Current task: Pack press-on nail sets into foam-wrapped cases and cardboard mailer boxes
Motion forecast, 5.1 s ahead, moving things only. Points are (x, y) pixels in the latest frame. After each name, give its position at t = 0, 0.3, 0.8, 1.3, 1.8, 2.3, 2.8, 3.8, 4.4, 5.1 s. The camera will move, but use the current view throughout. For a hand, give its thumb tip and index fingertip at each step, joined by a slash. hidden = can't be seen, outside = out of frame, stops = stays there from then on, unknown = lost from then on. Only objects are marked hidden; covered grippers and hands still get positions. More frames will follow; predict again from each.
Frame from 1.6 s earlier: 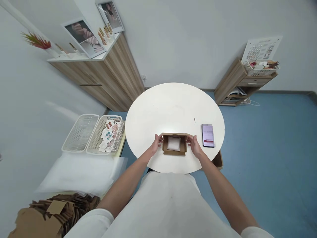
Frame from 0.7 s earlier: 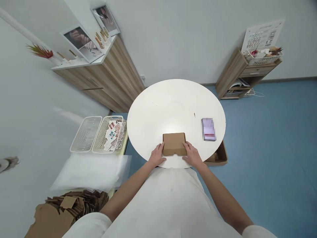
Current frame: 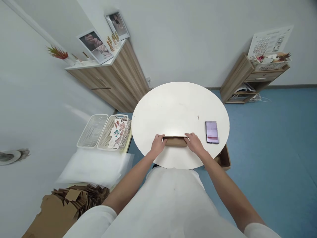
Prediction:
brown cardboard mailer box: (175, 141) (175, 141) (176, 141) (175, 143) (176, 143) (174, 155) (174, 152) (249, 160) (230, 154) hidden
left hand: (166, 140)/(165, 136) (166, 140)/(165, 136) (165, 140)/(166, 136) (164, 143)/(162, 137) (166, 143)/(168, 142) (167, 165)/(163, 152) (168, 162)/(165, 149) (241, 171)/(236, 159) (198, 170)/(192, 163) (135, 182)/(134, 174)
right hand: (186, 139)/(185, 136) (185, 138)/(184, 137) (187, 137)/(183, 137) (187, 142)/(185, 138) (186, 143)/(186, 139) (184, 168)/(190, 155) (185, 161)/(187, 148) (250, 173)/(258, 166) (216, 169)/(211, 160) (147, 175)/(146, 170)

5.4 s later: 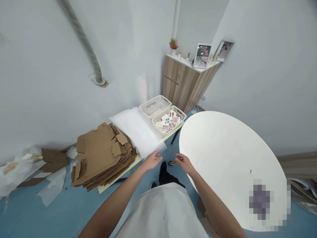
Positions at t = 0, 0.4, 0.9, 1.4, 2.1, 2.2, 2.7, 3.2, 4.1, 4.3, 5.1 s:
card of teal press-on nails: (167, 120) (167, 120) (166, 121) (166, 122) (166, 118) (166, 118) (175, 140) (189, 152) (188, 141) stops
left hand: (162, 157)/(160, 151) (162, 135)/(160, 132) (168, 122)/(164, 122) (166, 122)/(165, 122) (166, 119)/(165, 116) (165, 120)/(163, 117) (171, 142)/(171, 137) (184, 152)/(184, 149) (181, 146)/(185, 140) (182, 143)/(188, 140) (183, 142)/(190, 140)
right hand: (176, 158)/(175, 154) (173, 131)/(172, 129) (168, 122)/(168, 120) (166, 123)/(167, 121) (167, 121)/(168, 118) (168, 121)/(169, 118) (176, 145)/(181, 140) (188, 162)/(193, 154) (185, 154)/(187, 145) (187, 152)/(190, 146) (186, 149)/(188, 145)

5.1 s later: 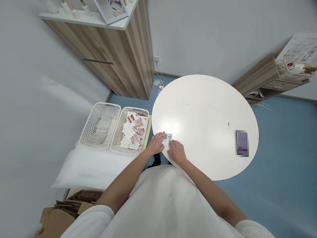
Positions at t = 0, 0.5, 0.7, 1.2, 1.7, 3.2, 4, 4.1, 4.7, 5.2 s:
card of teal press-on nails: (168, 137) (167, 137) (166, 137) (162, 129) stops
left hand: (162, 145)/(168, 137) (161, 150)/(165, 141) (161, 150)/(164, 142) (161, 149)/(161, 139) (161, 144)/(160, 135) (141, 185)/(137, 174) (110, 164)/(105, 156) (106, 157)/(103, 150) (97, 144)/(96, 139) (97, 145)/(96, 140)

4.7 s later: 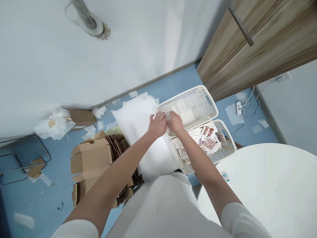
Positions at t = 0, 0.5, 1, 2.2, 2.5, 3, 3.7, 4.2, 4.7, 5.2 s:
clear hinged plastic case: (167, 114) (167, 116) (170, 120) outside outside outside outside outside outside outside
left hand: (166, 124)/(168, 116) (165, 125)/(167, 116) (166, 132)/(168, 121) outside outside outside outside outside outside outside
right hand: (168, 120)/(169, 112) (170, 122)/(169, 115) (172, 125)/(172, 119) outside outside outside outside outside outside outside

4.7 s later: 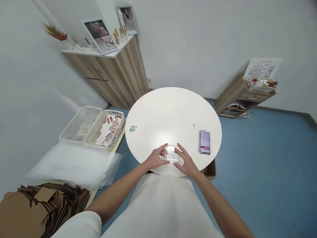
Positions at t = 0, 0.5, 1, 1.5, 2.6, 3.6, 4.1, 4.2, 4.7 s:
clear hinged plastic case: (172, 154) (172, 156) (173, 157) (176, 158) (169, 149) (168, 152) (170, 144) stops
left hand: (169, 163)/(168, 144) (169, 165)/(168, 148) (170, 167)/(169, 149) (173, 168)/(172, 150) (165, 161)/(164, 146) (163, 164)/(161, 154) (166, 156)/(166, 149) (166, 156)/(165, 149) (157, 157)/(157, 151)
right hand: (176, 164)/(175, 149) (176, 165)/(174, 153) (176, 168)/(175, 154) (179, 169)/(179, 155) (172, 154)/(173, 148) (171, 161)/(173, 156) (173, 151)/(173, 148) stops

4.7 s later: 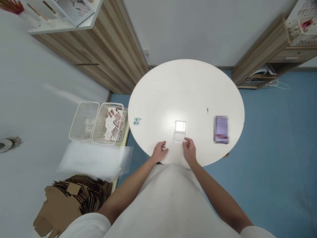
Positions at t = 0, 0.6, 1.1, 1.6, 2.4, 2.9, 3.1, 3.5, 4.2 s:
card of teal press-on nails: (137, 121) (137, 121) (138, 122) (138, 123) (169, 137) (178, 139) stops
left hand: (166, 149)/(166, 142) (135, 128)/(133, 120) (137, 126)/(137, 118) (136, 127)/(136, 119) (165, 143)/(167, 132) (174, 143)/(177, 133) (174, 143)/(177, 133) (174, 143)/(177, 132) (174, 145)/(173, 134)
right hand: (184, 143)/(183, 139) (145, 131)/(145, 124) (142, 126)/(145, 118) (142, 126)/(144, 119) (174, 144)/(174, 132) (182, 145)/(183, 134) (182, 144)/(182, 133) (182, 144)/(182, 133) (181, 145)/(184, 132)

